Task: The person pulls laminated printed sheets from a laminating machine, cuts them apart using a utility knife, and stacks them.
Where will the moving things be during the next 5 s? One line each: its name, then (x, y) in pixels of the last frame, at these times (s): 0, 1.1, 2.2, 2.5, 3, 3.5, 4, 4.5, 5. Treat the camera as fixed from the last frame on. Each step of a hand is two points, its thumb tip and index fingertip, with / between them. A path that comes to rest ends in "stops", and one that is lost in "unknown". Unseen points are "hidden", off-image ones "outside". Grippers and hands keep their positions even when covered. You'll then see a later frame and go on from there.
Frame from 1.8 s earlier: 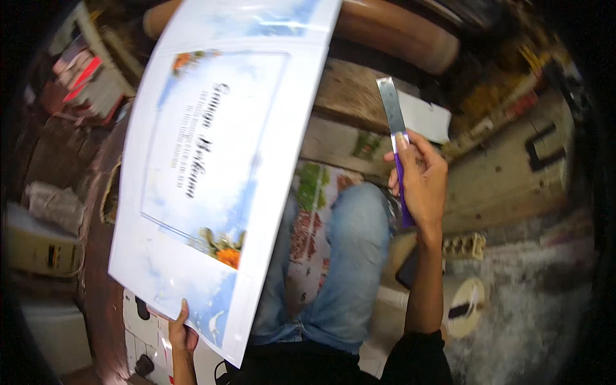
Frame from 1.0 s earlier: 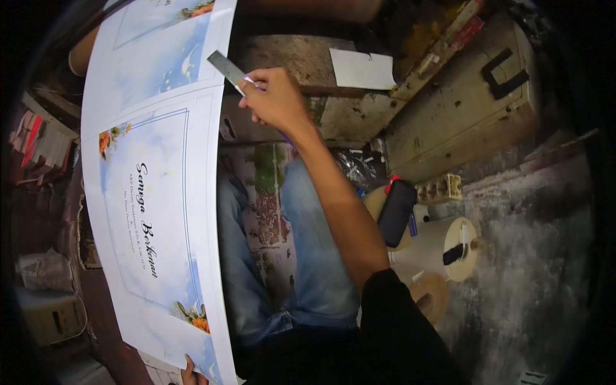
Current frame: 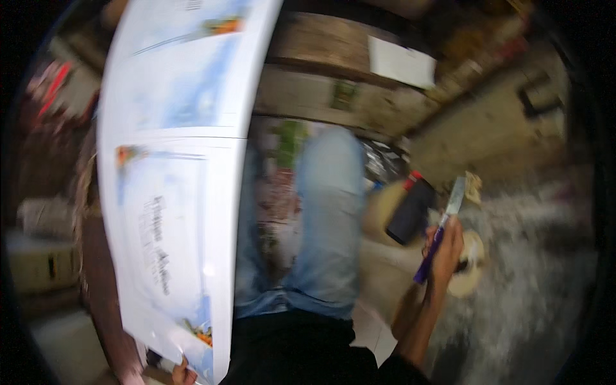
purple utility knife: (443, 226) (276, 140) (235, 54) (213, 216) (309, 29) (317, 28) (302, 5) outside (244, 39)
laminated floral printed sheet: (168, 255) (172, 275) (161, 230) hidden hidden hidden (188, 59) hidden hidden
laminated floral printed sheet: (183, 63) (208, 81) (174, 31) (163, 65) (190, 115) (194, 137) (179, 207) (176, 140) (145, 156)
left hand: (181, 352)/(187, 351) (187, 364)/(186, 358) (171, 322)/(169, 318) (142, 247)/(162, 229) (195, 271)/(185, 259) (191, 298)/(186, 284) (175, 324)/(173, 318) (186, 227)/(181, 234) (226, 185)/(186, 182)
right hand: (449, 219)/(439, 215) (282, 144)/(274, 127) (230, 64)/(201, 45) (216, 205)/(189, 192) (306, 19)/(304, 23) (309, 20)/(307, 28) (276, 8)/(284, 16) outside (224, 43)/(229, 55)

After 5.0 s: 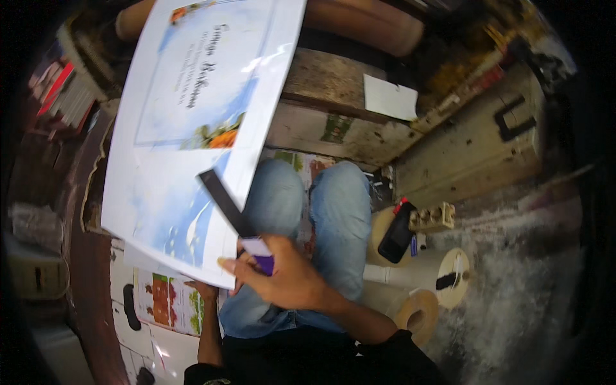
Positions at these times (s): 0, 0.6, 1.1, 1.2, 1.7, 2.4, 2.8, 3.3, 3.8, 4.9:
purple utility knife: (248, 241) (283, 291) (384, 280) (387, 276) (372, 195) (311, 141) (323, 137) (362, 129) (422, 322) (439, 30)
laminated floral printed sheet: (149, 267) hidden hidden hidden hidden hidden (175, 202) hidden hidden hidden
laminated floral printed sheet: (197, 116) (192, 136) (174, 206) (177, 210) (201, 227) (210, 245) (191, 306) (169, 224) (97, 258) (97, 258)
laminated floral printed sheet: hidden hidden (210, 52) (212, 54) (236, 53) (245, 44) (210, 21) outside outside (286, 96)
left hand: (223, 271)/(185, 269) (145, 253)/(152, 241) (174, 319)/(173, 309) (176, 322)/(175, 312) (194, 338)/(188, 328) (206, 355)/(198, 345) outside (174, 294)/(169, 290) (191, 270)/(190, 233) (287, 317)/(259, 297)
right hand: (232, 261)/(236, 258) (285, 280)/(283, 270) (388, 284)/(387, 274) (390, 281)/(389, 272) (372, 195)/(366, 192) (314, 132)/(303, 116) (330, 140)/(308, 124) (389, 130)/(350, 90) (429, 294)/(383, 278) (438, 15)/(426, 16)

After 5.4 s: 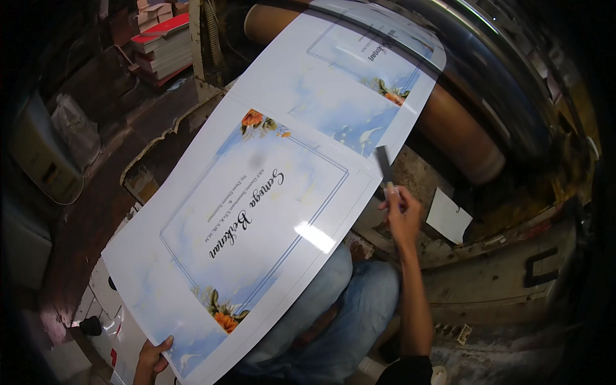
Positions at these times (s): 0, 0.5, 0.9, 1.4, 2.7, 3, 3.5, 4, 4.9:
purple utility knife: (390, 188) (329, 193) (234, 257) (212, 303) (325, 180) (318, 177) (318, 180) (305, 187) (268, 214)
laminated floral printed sheet: (236, 231) (194, 246) (162, 270) (178, 254) hidden hidden hidden hidden hidden
laminated floral printed sheet: (346, 77) (282, 81) (189, 206) (165, 250) (231, 204) (234, 202) (220, 215) (205, 227) (193, 223)
laminated floral printed sheet: hidden hidden hidden hidden (286, 104) (291, 101) (271, 125) (256, 139) (240, 150)
left hand: (170, 337)/(167, 322) (139, 330)/(136, 317) (132, 318)/(128, 310) (166, 288)/(152, 283) (178, 270)/(178, 265) (180, 269)/(178, 260) (164, 281)/(159, 271) (166, 270)/(163, 263) (205, 274)/(177, 255)
right hand: (391, 189)/(388, 193) (332, 185)/(319, 166) (240, 262)/(229, 249) (218, 304)/(205, 289) (326, 168)/(323, 171) (318, 166)/(314, 170) (299, 173)/(307, 171) (287, 181)/(292, 182) (252, 224)/(252, 224)

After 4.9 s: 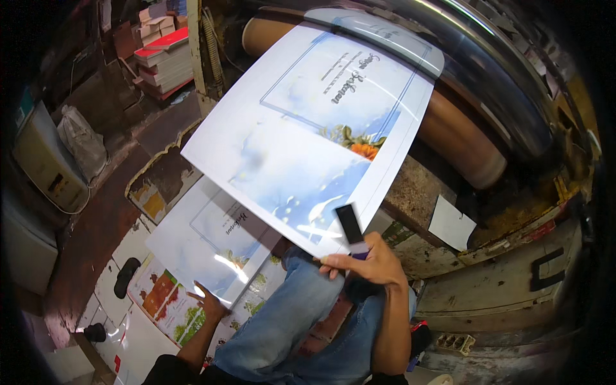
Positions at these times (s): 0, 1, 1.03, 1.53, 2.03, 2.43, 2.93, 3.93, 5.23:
purple utility knife: (356, 243) (421, 197) (422, 197) (429, 136) (378, 217) (397, 199) (402, 201) (423, 201) (482, 50)
laminated floral printed sheet: (212, 241) (188, 244) (188, 244) hidden hidden hidden hidden hidden hidden
laminated floral printed sheet: (313, 130) (313, 155) (311, 156) (301, 172) (230, 246) (236, 242) (215, 241) (198, 184) hidden
laminated floral printed sheet: hidden (401, 55) (400, 54) (382, 56) (327, 131) (346, 102) (331, 106) (361, 66) (378, 50)
left hand: (231, 306)/(193, 284) (260, 252)/(254, 243) (259, 254)/(253, 244) (247, 288)/(241, 275) (183, 342)/(177, 327) (175, 333)/(170, 319) (183, 307)/(178, 299) (291, 138)/(306, 133) (332, 104)/(307, 110)
right hand: (329, 260)/(326, 258) (421, 190)/(414, 185) (424, 185)/(417, 182) (430, 128)/(425, 133) (367, 193)/(364, 201) (377, 188)/(384, 195) (381, 195)/(378, 202) (402, 228)/(391, 222) (482, 42)/(477, 48)

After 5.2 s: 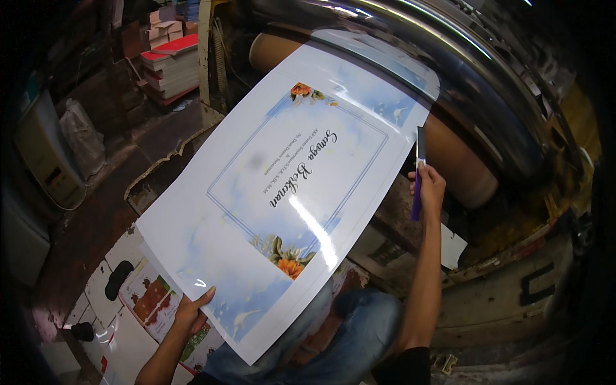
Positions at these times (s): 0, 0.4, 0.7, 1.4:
purple utility knife: (419, 173) (410, 162) (419, 135) (420, 117)
laminated floral printed sheet: (279, 197) (284, 192) (285, 186) (273, 197)
laminated floral printed sheet: (375, 82) (375, 71) (383, 70) (401, 73)
left hand: (212, 291)/(206, 278) (215, 289)/(208, 273) (218, 287)/(210, 273) (217, 254)/(205, 245)
right hand: (423, 164)/(416, 168) (412, 154)/(408, 158) (427, 135)/(428, 122) (422, 123)/(421, 116)

